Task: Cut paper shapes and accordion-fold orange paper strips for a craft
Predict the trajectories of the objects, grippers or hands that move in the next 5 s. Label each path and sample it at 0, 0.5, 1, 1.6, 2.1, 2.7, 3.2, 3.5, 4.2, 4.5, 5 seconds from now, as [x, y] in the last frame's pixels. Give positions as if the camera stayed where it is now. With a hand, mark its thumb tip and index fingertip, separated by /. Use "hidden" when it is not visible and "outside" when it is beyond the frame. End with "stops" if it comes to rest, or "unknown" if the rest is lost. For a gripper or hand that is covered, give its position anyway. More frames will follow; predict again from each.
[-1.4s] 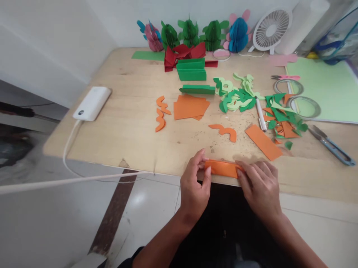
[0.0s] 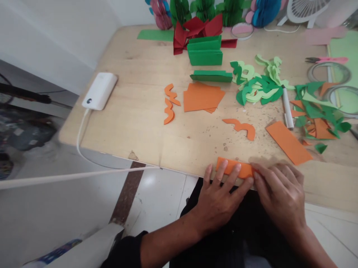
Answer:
left hand: [240, 196]/[250, 180] [240, 196]/[251, 180] [239, 195]/[250, 178] [236, 191]/[249, 178] [234, 191]/[247, 178] [235, 191]/[246, 178] [234, 191]/[245, 177] [235, 190]/[246, 177] [234, 189]/[248, 178] [235, 189]/[248, 178] [211, 182]/[221, 170]
right hand: [257, 173]/[253, 167] [256, 173]/[252, 167] [255, 173]/[252, 167] [256, 173]/[252, 168] [260, 174]/[257, 168] [260, 174]/[254, 171] [260, 172]/[253, 170] [264, 177]/[260, 171] [267, 200]/[262, 184] [258, 198]/[253, 180] [262, 195]/[254, 180]

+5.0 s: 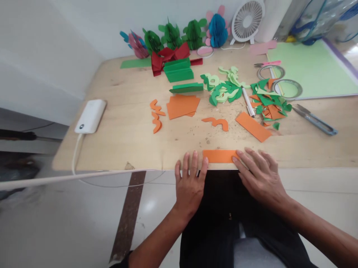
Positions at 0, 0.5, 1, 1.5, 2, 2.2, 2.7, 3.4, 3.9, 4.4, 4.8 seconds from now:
folded orange paper strip: [220, 156] [223, 157] [223, 150] [221, 146] [218, 149] [232, 143] [231, 138] [223, 138] [227, 140] [227, 134] [228, 135]
left hand: [201, 172]/[207, 159] [206, 173]/[209, 156] [211, 154]/[213, 153] [204, 155]/[210, 148] [207, 155]/[206, 136] [212, 151]/[209, 133] [230, 132]/[224, 127] [218, 130]/[212, 128] [222, 132]/[216, 129] [228, 136]/[213, 120] [227, 137]/[220, 124]
right hand: [244, 171]/[233, 160] [242, 164]/[238, 150] [226, 121]/[229, 123] [224, 130]/[225, 128] [224, 147]/[225, 151] [237, 143]/[240, 150] [237, 140]/[236, 143] [252, 171]/[239, 165] [235, 143]/[231, 148] stops

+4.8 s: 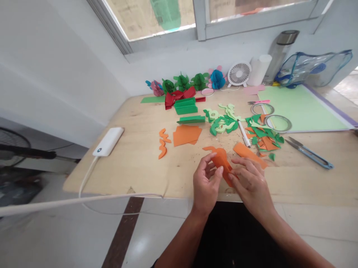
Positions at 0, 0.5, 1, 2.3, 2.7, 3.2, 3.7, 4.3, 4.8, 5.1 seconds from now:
folded orange paper strip: [224, 165] [223, 168] [219, 165] [223, 166] [223, 166] [223, 166] [222, 167] [224, 167] [231, 164] [234, 164]
left hand: [223, 167]/[216, 155] [212, 160]/[210, 160] [204, 156]/[201, 157] [205, 163]/[206, 156] [206, 163]/[206, 158] [205, 162]/[206, 160] [204, 161]/[204, 163] [205, 162]/[205, 157] [212, 158]/[214, 152] [214, 157]/[214, 152]
right hand: [229, 174]/[230, 177] [230, 175]/[230, 178] [231, 175]/[230, 182] [235, 173]/[239, 180] [235, 173]/[238, 181] [234, 174]/[237, 181] [233, 175]/[237, 183] [235, 176]/[237, 181] [244, 175]/[238, 174] [250, 173]/[242, 170]

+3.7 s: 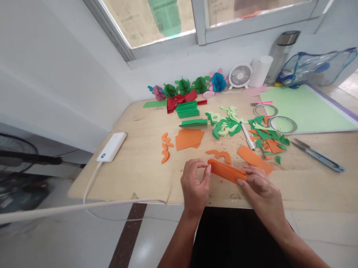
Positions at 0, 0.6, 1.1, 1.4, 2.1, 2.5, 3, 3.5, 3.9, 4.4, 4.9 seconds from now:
folded orange paper strip: [227, 171] [228, 172] [235, 169] [237, 169] [219, 145] stops
orange paper sheet: [190, 138] [190, 138] [190, 138] [190, 138] [190, 138] [190, 138] [188, 137] [180, 142] [225, 194] [227, 192] [231, 190]
left hand: [208, 166]/[208, 168] [209, 167]/[208, 161] [216, 162]/[218, 157] [218, 162]/[218, 156] [209, 143]/[211, 136] [187, 152]/[190, 149] [178, 150]/[183, 151] [174, 157]/[178, 154] [210, 206]/[217, 204] [216, 201]/[221, 200] [217, 193]/[220, 188]
right hand: [239, 180]/[243, 188] [241, 181]/[243, 186] [250, 180]/[244, 179] [256, 178]/[247, 175] [277, 161]/[274, 158] [261, 177]/[256, 166] [238, 184]/[232, 178] [242, 186]/[236, 174] [241, 199]/[233, 188] [246, 202]/[242, 202] [246, 197]/[247, 198]

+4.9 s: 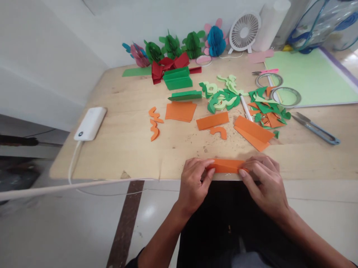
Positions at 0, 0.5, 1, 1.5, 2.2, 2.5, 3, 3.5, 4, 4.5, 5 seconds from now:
orange paper sheet: [229, 166] [225, 161] [225, 162] [224, 161] [224, 159] [224, 159] [224, 160] stops
left hand: [212, 169]/[215, 164] [213, 177]/[217, 168] [226, 191]/[229, 174] [226, 189]/[228, 173] [225, 188]/[228, 172] [225, 187]/[228, 171] [222, 187]/[226, 170] stops
right hand: [241, 171]/[242, 172] [240, 164]/[245, 172] [239, 165]/[244, 171] [237, 163]/[244, 172] [237, 161]/[245, 172] [236, 161]/[244, 172] [237, 161]/[244, 171] [236, 161]/[244, 171] [239, 161]/[246, 168] [241, 162]/[245, 161] [243, 165]/[241, 160]

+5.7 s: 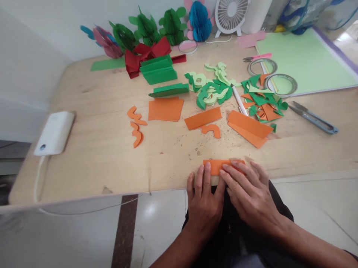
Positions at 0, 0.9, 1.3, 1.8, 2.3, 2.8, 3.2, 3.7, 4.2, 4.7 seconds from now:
right hand: [232, 187]/[219, 174] [244, 181]/[239, 164] [241, 168]/[239, 155] [241, 164]/[237, 155] [240, 163]/[236, 156] [240, 163]/[236, 156] [241, 163]/[236, 158] [241, 163]/[236, 157] [236, 186]/[229, 174] [246, 187]/[240, 174]

